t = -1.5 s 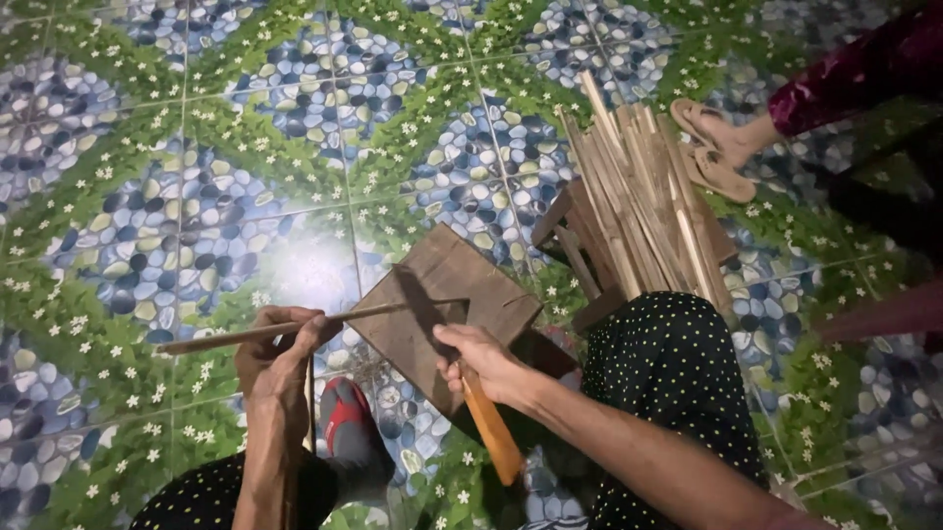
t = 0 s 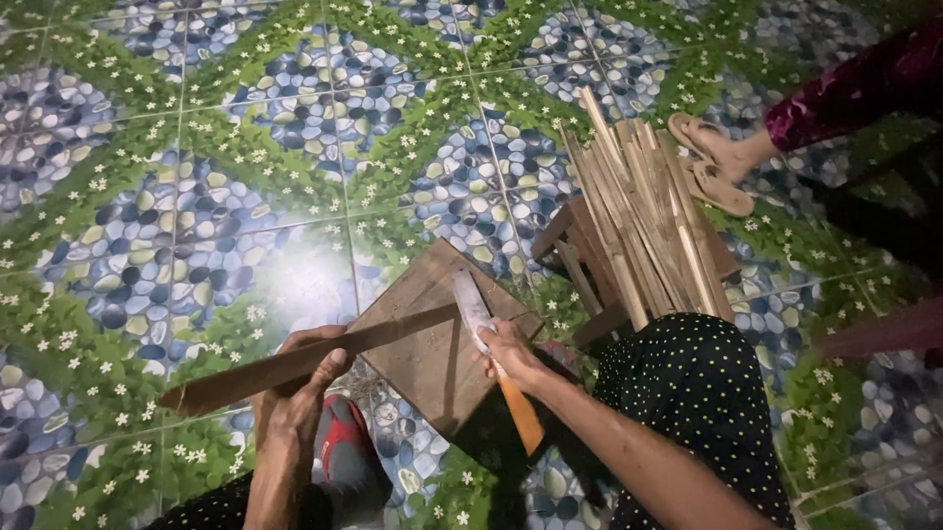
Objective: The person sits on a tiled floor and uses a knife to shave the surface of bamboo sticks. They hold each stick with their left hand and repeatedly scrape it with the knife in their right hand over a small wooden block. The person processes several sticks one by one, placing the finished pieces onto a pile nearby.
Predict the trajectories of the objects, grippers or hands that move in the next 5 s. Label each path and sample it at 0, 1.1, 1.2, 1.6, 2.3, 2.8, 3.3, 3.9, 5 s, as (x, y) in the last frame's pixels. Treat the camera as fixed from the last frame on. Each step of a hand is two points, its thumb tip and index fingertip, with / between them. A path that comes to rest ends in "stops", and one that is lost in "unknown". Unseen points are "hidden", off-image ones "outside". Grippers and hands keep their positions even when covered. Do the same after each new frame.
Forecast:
knife with orange handle: (497, 361) (461, 379) (476, 371) (455, 386) (485, 370) (471, 370) (445, 392) (484, 368) (463, 379)
split bamboo stick: (317, 355) (320, 356) (320, 356) (318, 355) (315, 355) (311, 343) (314, 338) (310, 338) (306, 338)
left hand: (357, 354)/(341, 328) (352, 353)/(349, 346) (353, 353)/(349, 339) (348, 349)/(352, 346) (342, 360)/(334, 341) (344, 342)/(325, 331) (335, 335)/(323, 332) stops
right hand: (479, 330)/(483, 329) (440, 342)/(443, 351) (454, 335)/(457, 343) (429, 348)/(431, 354) (468, 334)/(472, 340) (455, 335)/(459, 342) (424, 354)/(430, 357) (469, 330)/(477, 337) (442, 344)/(443, 350)

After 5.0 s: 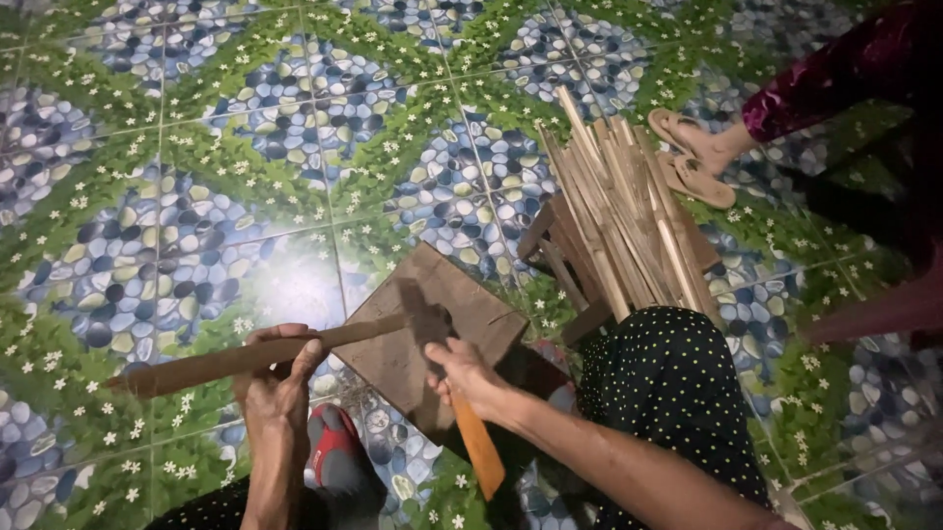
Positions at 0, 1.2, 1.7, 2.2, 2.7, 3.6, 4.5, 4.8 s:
knife with orange handle: (451, 383) (452, 392) (448, 394) (455, 389) (441, 398) (451, 386) (468, 365) (460, 370)
split bamboo stick: (286, 349) (287, 357) (287, 357) (293, 362) (279, 363) (308, 361) stops
left hand: (317, 341)/(301, 338) (308, 347)/(298, 351) (313, 352)/(301, 353) (318, 359)/(299, 358) (317, 355)/(298, 354) (329, 357)/(305, 361) (327, 357)/(319, 345) (330, 356)/(322, 348)
right hand: (428, 349)/(430, 354) (433, 353)/(437, 362) (426, 352)/(435, 365) (431, 352)/(430, 360) (420, 357)/(428, 369) (429, 344)/(437, 358) (452, 328)/(453, 334) (442, 332)/(445, 343)

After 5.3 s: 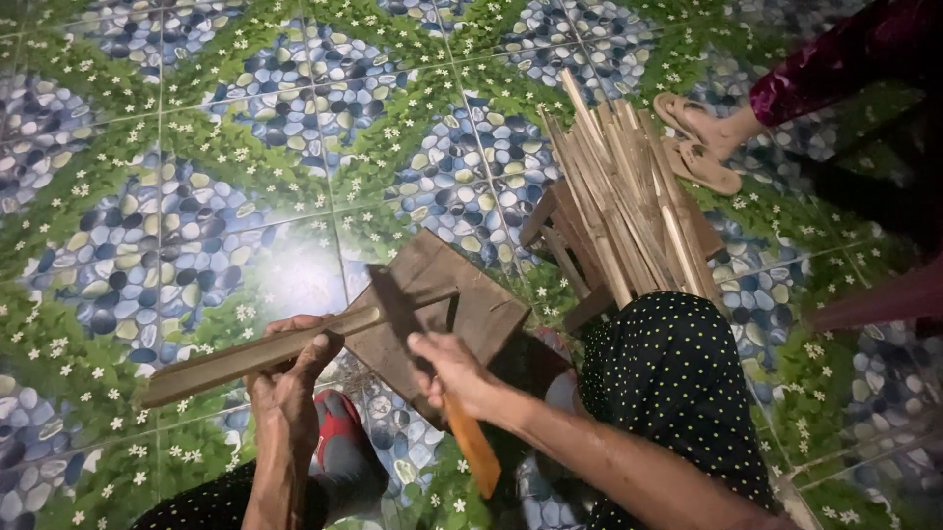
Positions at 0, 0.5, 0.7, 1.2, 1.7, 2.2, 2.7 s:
knife with orange handle: (433, 378) (472, 348) (451, 356) (462, 349) (429, 332) (454, 326) (445, 327)
split bamboo stick: (305, 342) (315, 344) (314, 345) (317, 348) (316, 313) (417, 308) (410, 315)
left hand: (325, 341)/(317, 334) (341, 345)/(341, 330) (343, 345)/(343, 331) (326, 349)/(350, 336) (343, 325)/(338, 303) (404, 365)/(407, 314) (398, 371)/(396, 321)
right hand: (410, 340)/(410, 357) (455, 310)/(452, 316) (430, 316)/(433, 329) (439, 318)/(456, 312) (399, 340)/(408, 328) (423, 291)/(424, 295) (421, 280)/(420, 284)

